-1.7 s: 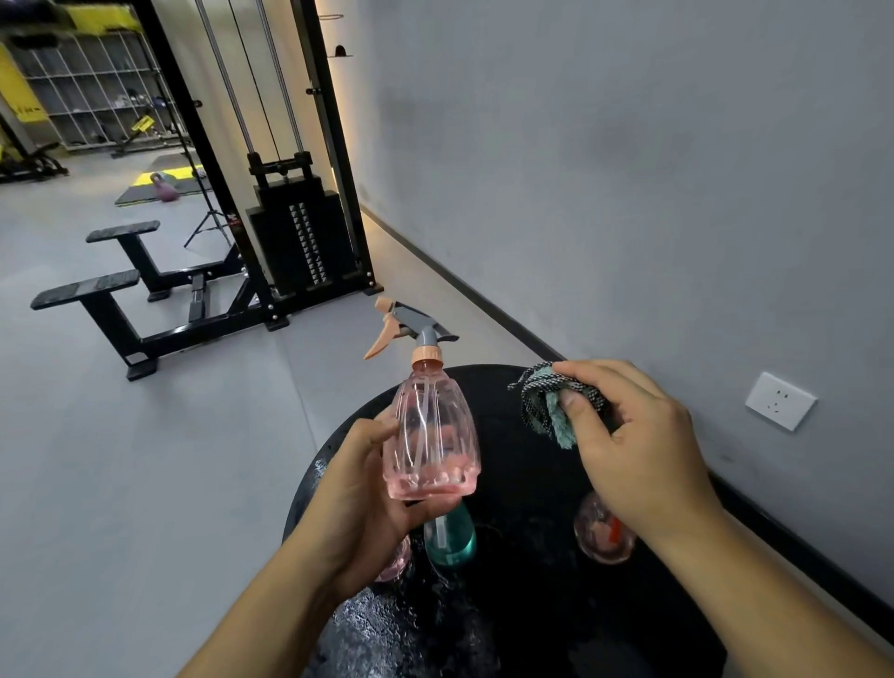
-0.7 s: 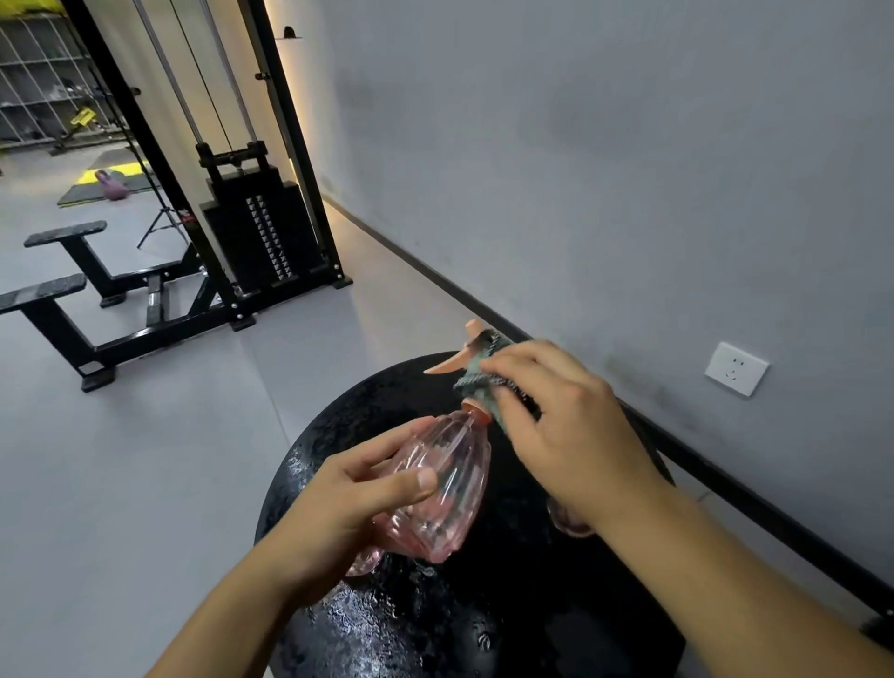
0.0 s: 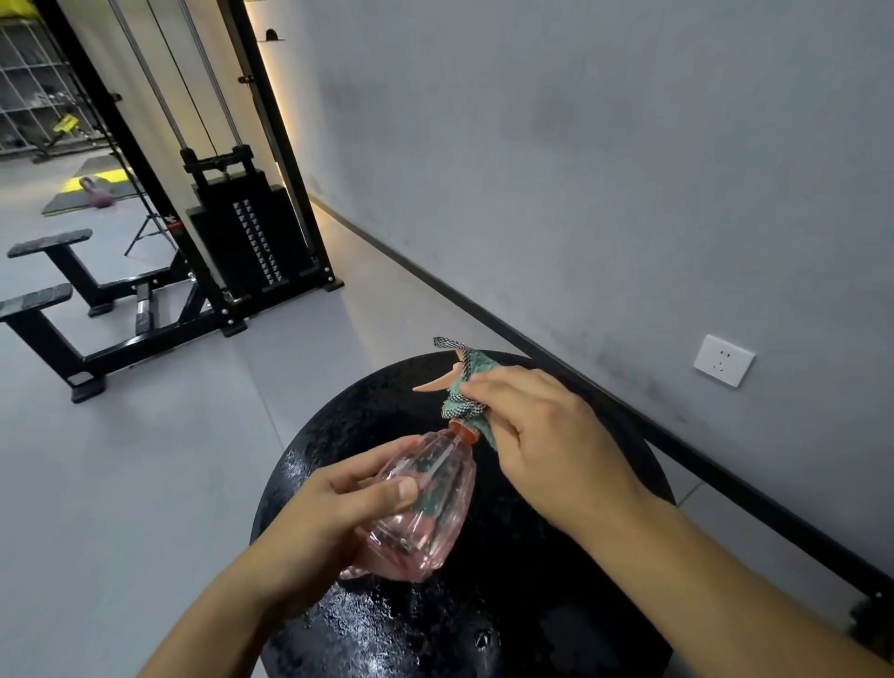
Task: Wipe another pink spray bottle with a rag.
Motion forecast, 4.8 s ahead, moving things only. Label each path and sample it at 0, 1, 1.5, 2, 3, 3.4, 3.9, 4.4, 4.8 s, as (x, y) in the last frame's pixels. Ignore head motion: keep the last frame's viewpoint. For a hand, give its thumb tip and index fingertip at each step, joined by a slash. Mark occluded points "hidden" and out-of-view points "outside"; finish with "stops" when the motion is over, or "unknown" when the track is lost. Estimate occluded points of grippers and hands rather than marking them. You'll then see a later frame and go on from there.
pink spray bottle with gray head and peach trigger: (432, 492) (440, 504) (439, 503) (427, 478) (428, 470) (427, 471) (443, 483) (495, 539) (514, 515)
green and black patterned rag: (472, 390) (473, 384) (462, 389) (476, 377) (492, 386) (495, 387) (570, 395) (649, 468) (688, 496)
left hand: (419, 496)/(430, 443) (434, 501)/(444, 451) (439, 499)/(442, 446) (415, 491)/(424, 430) (424, 513)/(423, 425) (419, 511)/(422, 425) (461, 543)/(441, 458) (544, 592)/(480, 519) (553, 543)/(491, 508)
right hand: (501, 416)/(467, 385) (492, 405)/(465, 376) (486, 413)/(457, 384) (500, 401)/(476, 370) (514, 382)/(489, 354) (513, 382)/(493, 348) (591, 390)/(577, 354) (669, 466)/(654, 424) (712, 494)/(696, 452)

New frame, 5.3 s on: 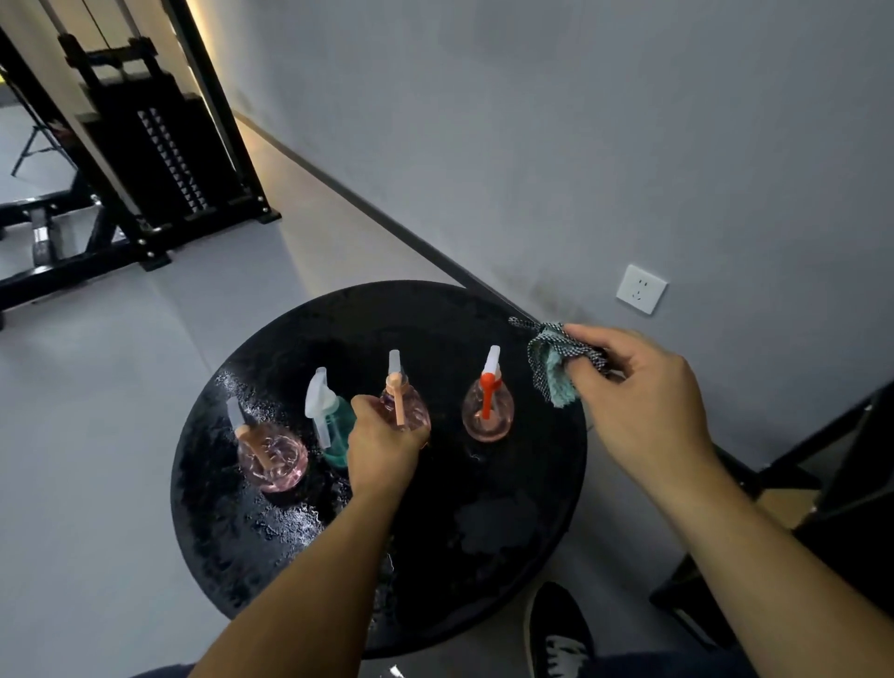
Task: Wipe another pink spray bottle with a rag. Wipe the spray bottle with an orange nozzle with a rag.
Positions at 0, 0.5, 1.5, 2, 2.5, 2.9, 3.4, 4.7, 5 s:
pink spray bottle with gray head and peach trigger: (402, 403) (403, 404) (393, 419) stops
pink spray bottle with white head and orange nozzle: (487, 404) (487, 404) (487, 404) (493, 405) (495, 415) (494, 417) (494, 415) (285, 359) (219, 379)
green and black patterned rag: (557, 362) (550, 364) (582, 383) (583, 363) (581, 363) (585, 362) (587, 356) (384, 309) (299, 322)
left hand: (425, 426)/(384, 410) (431, 425)/(385, 408) (459, 417)/(453, 367) (481, 391)/(489, 364) (506, 402)/(491, 385) (507, 402)/(490, 392) (499, 374)/(493, 376) (214, 296)/(246, 309) (137, 315)/(182, 328)
right hand: (575, 358)/(564, 327) (568, 356)/(556, 329) (605, 379)/(589, 345) (606, 360)/(592, 332) (606, 357)/(589, 329) (606, 353)/(592, 325) (611, 351)/(597, 323) (408, 301)/(394, 266) (321, 312)/(307, 278)

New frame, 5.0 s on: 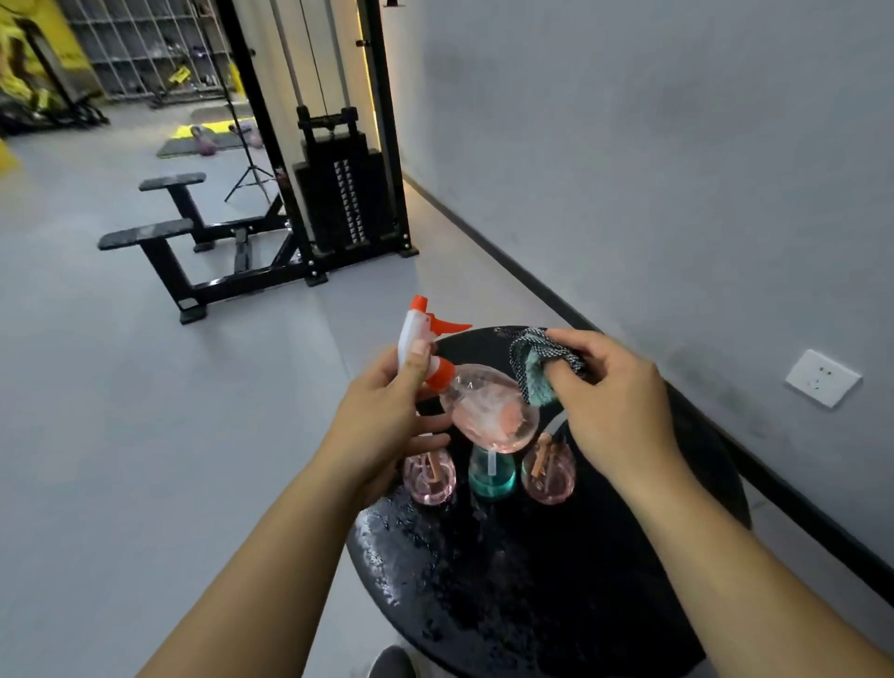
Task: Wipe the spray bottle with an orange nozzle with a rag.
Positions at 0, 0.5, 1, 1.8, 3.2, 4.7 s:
pink spray bottle with white head and orange nozzle: (475, 400) (458, 384) (482, 376) (504, 353) (507, 371) (524, 364)
green and black patterned rag: (536, 363) (494, 372) (511, 370) (554, 355) (525, 357) (567, 362)
left hand: (427, 339)/(443, 353) (411, 321)/(430, 335) (442, 319)/(463, 331) (454, 308)/(473, 315) (452, 317)/(473, 344) (471, 330)/(486, 323)
right hand: (558, 358)/(550, 327) (494, 371)/(487, 337) (509, 361)/(498, 330) (553, 345)/(544, 313) (524, 369)/(511, 336) (563, 352)/(548, 328)

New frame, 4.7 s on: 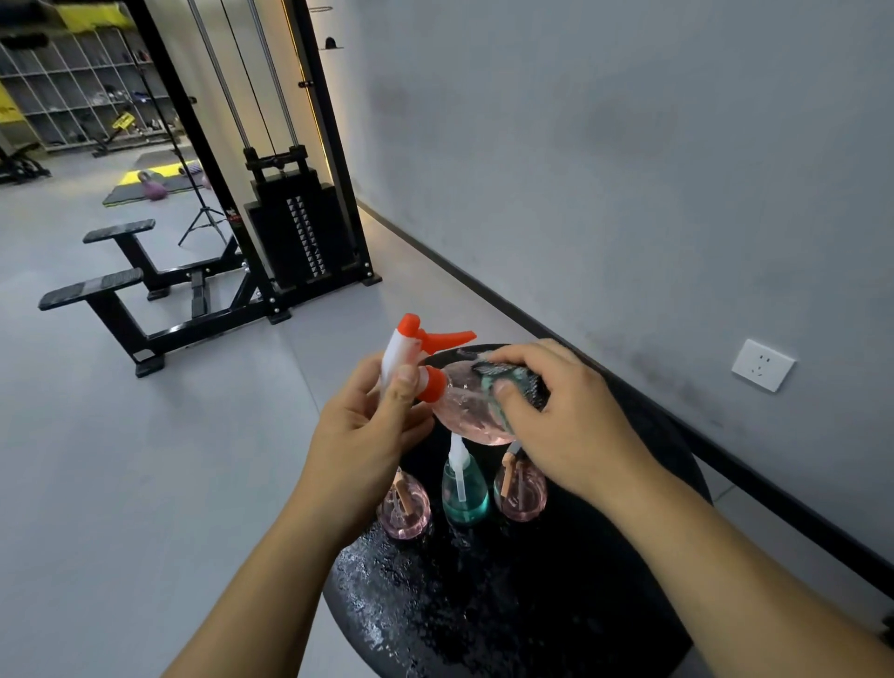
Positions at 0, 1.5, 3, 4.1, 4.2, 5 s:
pink spray bottle with white head and orange nozzle: (464, 397) (426, 388) (464, 392) stops
left hand: (410, 368)/(428, 358) (361, 324)/(389, 351) (432, 372)/(442, 353) (433, 369)/(443, 351) (438, 366)/(445, 354) (409, 353)/(427, 361)
right hand: (505, 377)/(489, 356) (509, 367)/(508, 347) (499, 379)/(485, 357) (516, 374)/(509, 354) (506, 375)/(495, 351) (518, 374)/(505, 350)

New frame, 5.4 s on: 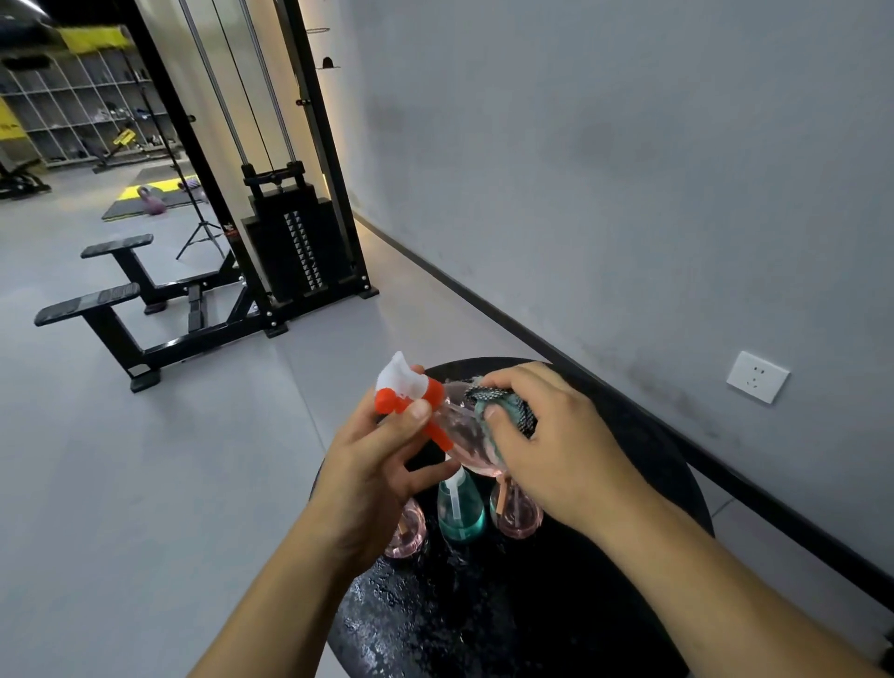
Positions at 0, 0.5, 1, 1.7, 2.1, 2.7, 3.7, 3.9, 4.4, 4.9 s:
pink spray bottle with white head and orange nozzle: (462, 421) (465, 436) (446, 401) (444, 393) (436, 389) (455, 407) (451, 402) (442, 392) (440, 389) (450, 399)
green and black patterned rag: (501, 408) (502, 418) (522, 402) (531, 398) (519, 403) (513, 404) (504, 405) (523, 404) (519, 394) (508, 400)
left hand: (435, 413)/(436, 382) (432, 449)/(443, 391) (395, 391)/(404, 369) (370, 372)/(397, 359) (359, 366)/(375, 354) (380, 378)/(406, 360) (379, 373)/(399, 353) (362, 368)/(383, 347) (355, 365)/(377, 342) (372, 370)/(391, 350)
right hand: (497, 401)/(480, 382) (501, 404)/(479, 388) (518, 386)/(503, 361) (524, 377)/(518, 358) (512, 391)/(503, 367) (508, 388)/(493, 366) (500, 392)/(479, 365) (520, 386)/(507, 363) (512, 381)/(498, 356) (503, 386)/(484, 361)

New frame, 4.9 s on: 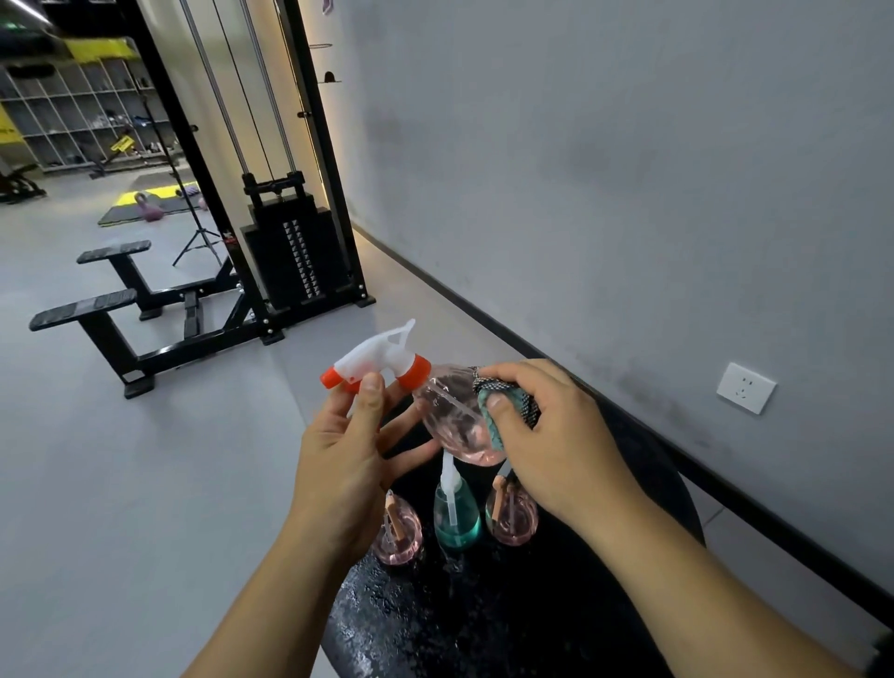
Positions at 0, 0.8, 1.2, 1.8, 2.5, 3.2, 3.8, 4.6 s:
pink spray bottle with white head and orange nozzle: (450, 405) (460, 410) (450, 403) (419, 410) (424, 405) (435, 406) (454, 436) (459, 428)
green and black patterned rag: (506, 407) (510, 406) (515, 404) (485, 421) (505, 404) (504, 402) (478, 419) (487, 420)
left hand: (375, 377)/(394, 357) (385, 379)/(404, 359) (365, 371)/(386, 351) (381, 359)/(367, 363) (381, 375)/(357, 368) (385, 365)/(368, 339) (443, 397)/(406, 353) (436, 397)/(392, 358)
right hand: (501, 392)/(483, 369) (503, 391)/(486, 370) (509, 389)/(496, 367) (479, 416)/(463, 388) (497, 392)/(488, 368) (496, 397)/(491, 366) (474, 414)/(460, 390) (477, 414)/(464, 387)

